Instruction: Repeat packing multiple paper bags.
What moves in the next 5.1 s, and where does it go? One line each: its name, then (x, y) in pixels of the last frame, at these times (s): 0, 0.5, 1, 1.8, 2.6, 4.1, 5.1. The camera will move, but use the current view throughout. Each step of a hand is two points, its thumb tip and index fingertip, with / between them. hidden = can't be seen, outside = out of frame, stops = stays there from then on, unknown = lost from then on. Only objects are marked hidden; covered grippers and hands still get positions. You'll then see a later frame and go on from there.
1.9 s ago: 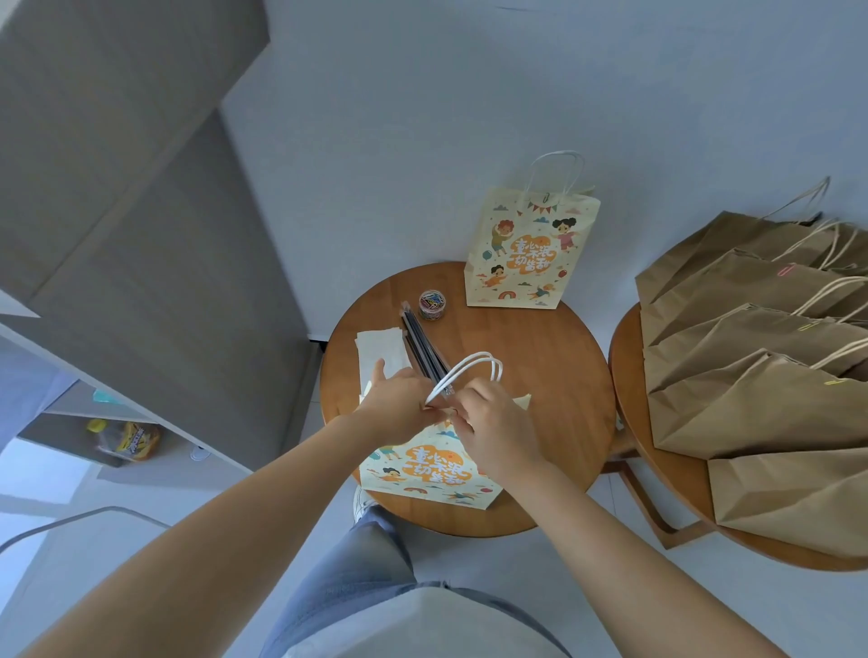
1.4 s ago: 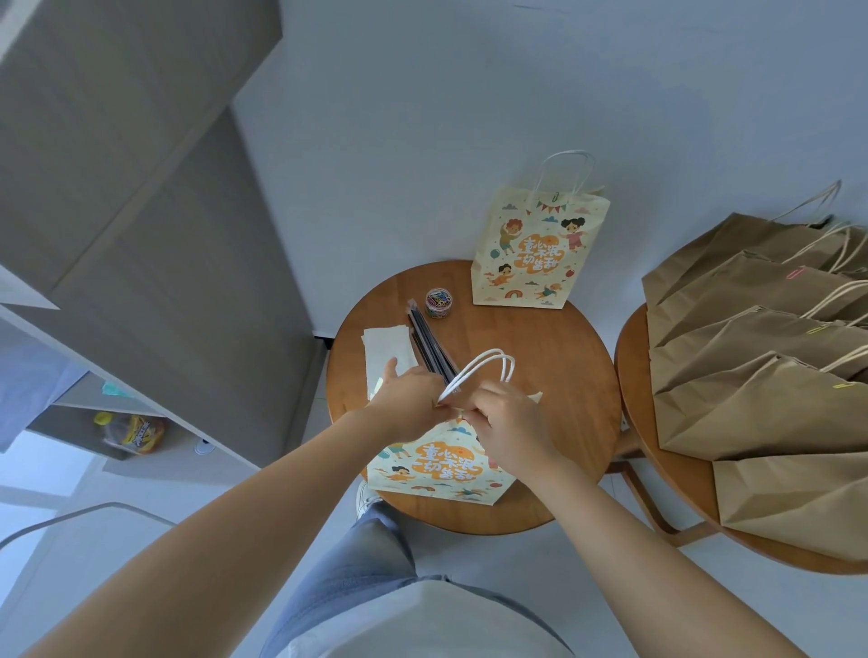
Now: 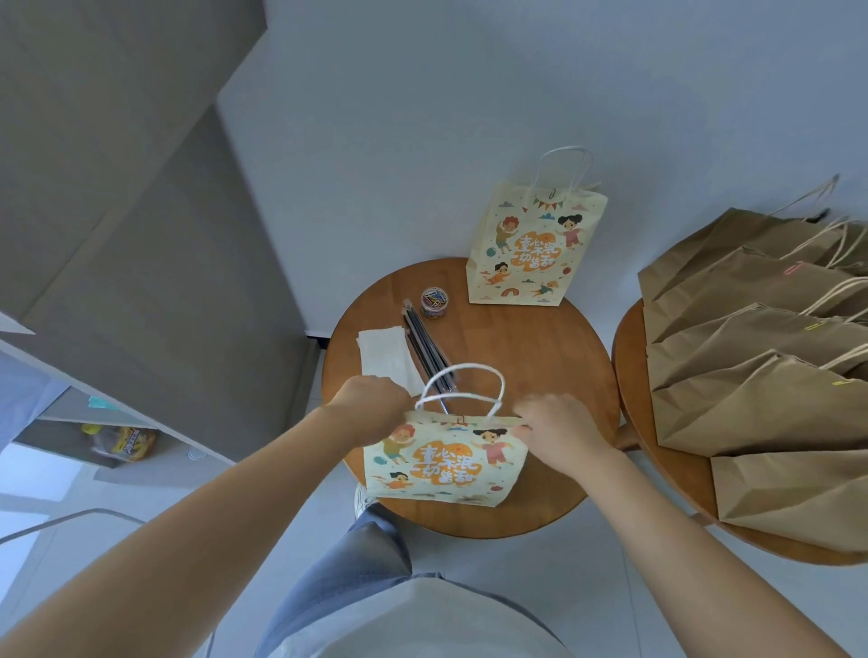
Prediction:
cream cartoon-print paper bag: (445, 459) (538, 345) (538, 289) stops
small paper clip: (458, 421) (563, 300) hidden hidden hidden hidden hidden
left hand: (402, 410)/(392, 412) (504, 292)/(489, 298) (495, 250)/(502, 259) (503, 195)/(493, 173) outside outside outside
right hand: (508, 420)/(529, 430) (610, 296)/(622, 311) (613, 258)/(606, 263) (566, 212)/(580, 182) outside outside unknown

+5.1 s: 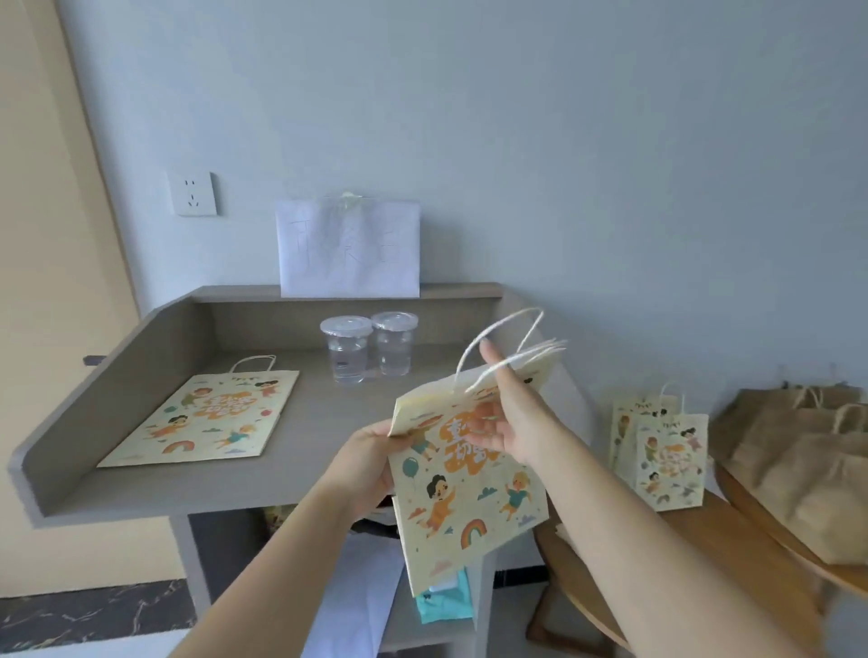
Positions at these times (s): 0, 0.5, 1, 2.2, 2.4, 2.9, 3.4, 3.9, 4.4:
cream cartoon-print paper bag: (468, 468) (716, 601) (768, 648) (690, 596) (690, 597) (696, 606) stops
clear lidded plastic cup: (395, 342) (395, 342) (395, 342) (395, 342) (395, 342) (395, 342) (395, 342) (393, 336) (413, 347)
left hand: (410, 442)/(432, 432) (676, 588)/(683, 530) (682, 602)/(676, 604) (661, 504)/(653, 509) (656, 491)/(651, 501) (632, 389)/(615, 380) (473, 352)/(451, 338) (415, 345)/(373, 342) (434, 357)/(404, 352)
right hand: (477, 340)/(468, 379) (718, 536)/(690, 502) outside (793, 549)/(796, 553) (764, 515)/(772, 521) (643, 402)/(631, 401) (490, 336)/(476, 329) (398, 323)/(396, 309) (413, 334)/(418, 328)

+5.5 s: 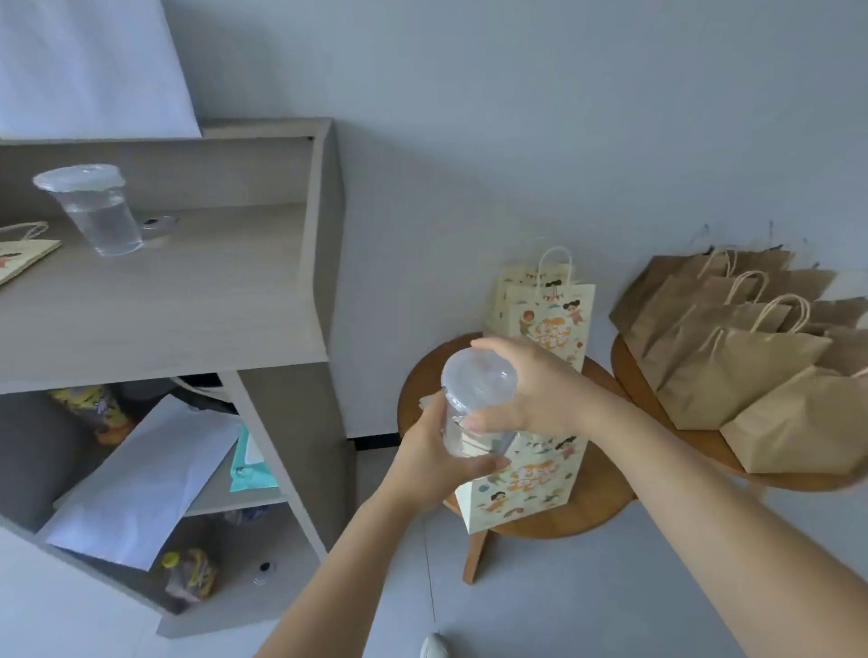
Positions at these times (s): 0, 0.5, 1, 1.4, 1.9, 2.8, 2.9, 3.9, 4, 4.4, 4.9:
cream cartoon-print paper bag: (522, 478) (517, 471) (523, 468) (521, 455) (540, 451) (527, 468) stops
clear lidded plastic cup: (477, 400) (583, 403) (546, 371) (538, 419) (506, 464) (521, 424) (521, 424) hidden hidden hidden hidden
white paper napkin: (445, 410) (445, 410) (445, 410) (445, 410) (445, 410) (445, 410) (445, 410) (450, 409) (449, 407) (450, 395) (472, 327)
wrapped black straw: hidden hidden hidden hidden hidden hidden hidden hidden (472, 417) (470, 381) (469, 333)
left hand: (505, 460)/(472, 396) (503, 406)/(501, 410) (538, 458)/(507, 396) (515, 444)/(488, 390) (513, 448)/(481, 388) (455, 365)/(453, 360) (445, 374)/(446, 373) (441, 415)/(438, 422) (441, 415)/(440, 417) (449, 400)/(447, 399) (469, 323)/(467, 326)
right hand: (458, 419)/(466, 334) (561, 411)/(594, 352) (522, 378)/(563, 331) (524, 436)/(525, 378) (514, 484)/(502, 428) (522, 316)/(522, 315) (505, 332)/(503, 336) (486, 423)/(489, 426) (484, 428)/(486, 429) (474, 395)/(482, 389) (473, 336)/(480, 335)

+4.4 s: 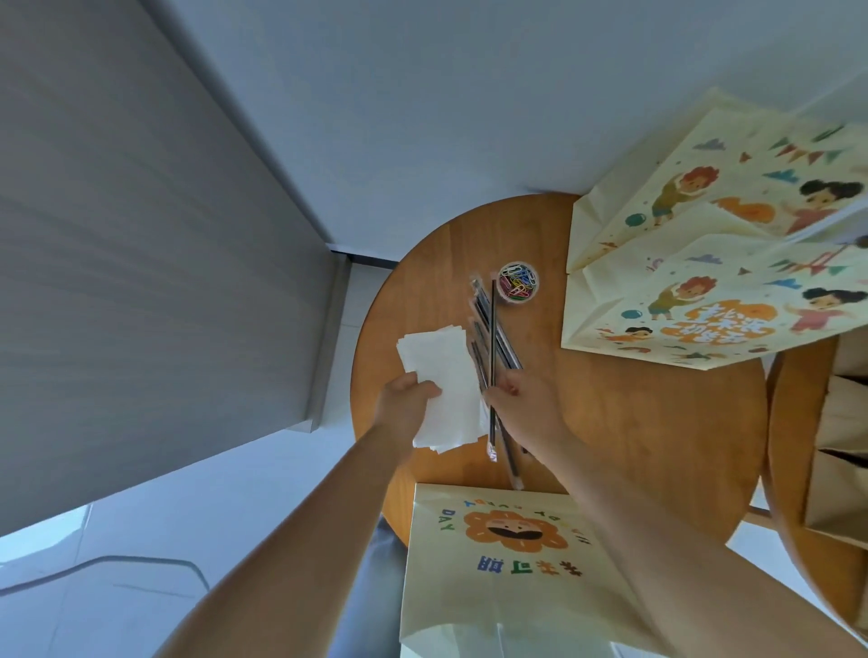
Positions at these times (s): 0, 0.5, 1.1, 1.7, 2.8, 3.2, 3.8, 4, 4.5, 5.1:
cream cartoon-print paper bag: (515, 570) (515, 570) (515, 570) (500, 546) (508, 553) (508, 553) (508, 553) (508, 553) (508, 553) (509, 503)
white paper napkin: (442, 384) (517, 401) outside outside hidden hidden hidden hidden hidden hidden
wrapped black straw: (492, 366) (494, 368) (836, 598) outside hidden hidden hidden hidden (457, 623) hidden
small paper clip: hidden hidden hidden hidden hidden hidden hidden hidden (530, 347) outside
left hand: (439, 387)/(440, 376) (515, 377)/(513, 353) (490, 587)/(544, 606) outside/(457, 575) (459, 348)/(464, 351) (443, 344)/(451, 343) (432, 357)/(439, 357) (434, 358)/(441, 359) (479, 412)/(499, 417) outside/(583, 597)
right hand: (488, 393)/(504, 408) (508, 417)/(532, 409) outside outside (535, 327)/(521, 328) (516, 276)/(515, 287) (510, 284)/(508, 295) (520, 279)/(521, 290) (542, 369)/(530, 349) outside

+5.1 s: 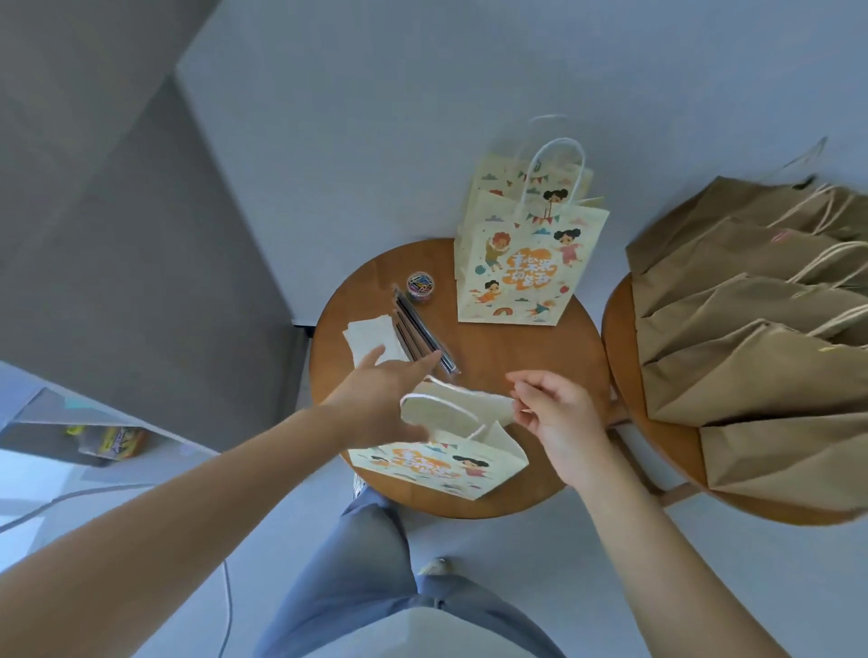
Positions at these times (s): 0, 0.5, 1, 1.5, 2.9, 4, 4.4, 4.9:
cream cartoon-print paper bag: (441, 445) (428, 447) (433, 449) (433, 451) (528, 324) stops
left hand: (434, 437)/(442, 349) (440, 385)/(428, 394) (435, 387)/(424, 395) (424, 387)/(424, 396) (470, 267)/(487, 272) outside outside outside
right hand: (516, 387)/(505, 379) (441, 404)/(447, 413) (432, 373)/(424, 369) (447, 447)/(448, 423) (598, 285)/(598, 290) outside outside outside

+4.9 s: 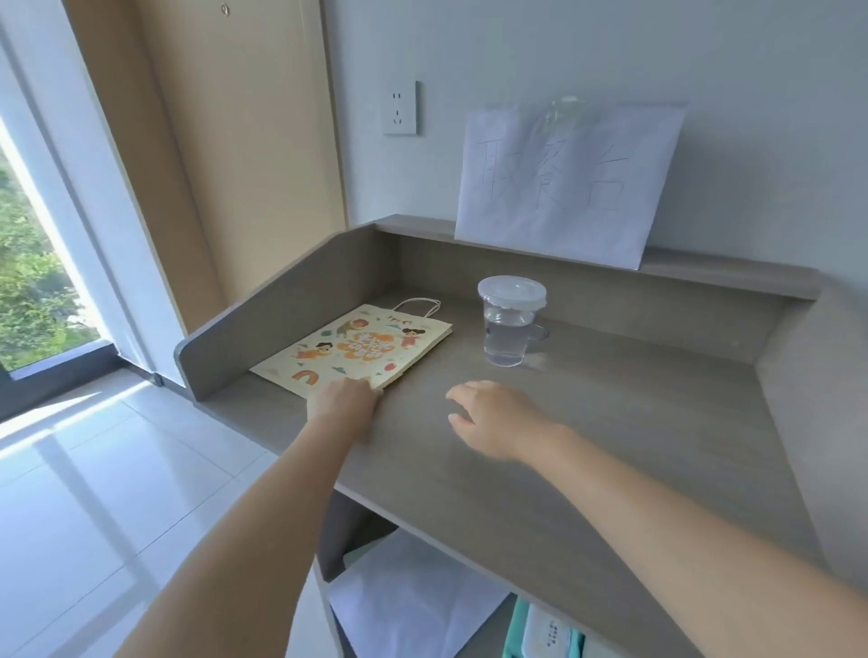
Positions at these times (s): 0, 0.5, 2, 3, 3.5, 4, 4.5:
cream cartoon-print paper bag: (355, 350) (393, 380) hidden hidden outside outside outside
left hand: (361, 390)/(363, 385) (420, 435)/(404, 445) unknown
right hand: (453, 407)/(457, 399) (439, 397)/(430, 373) unknown

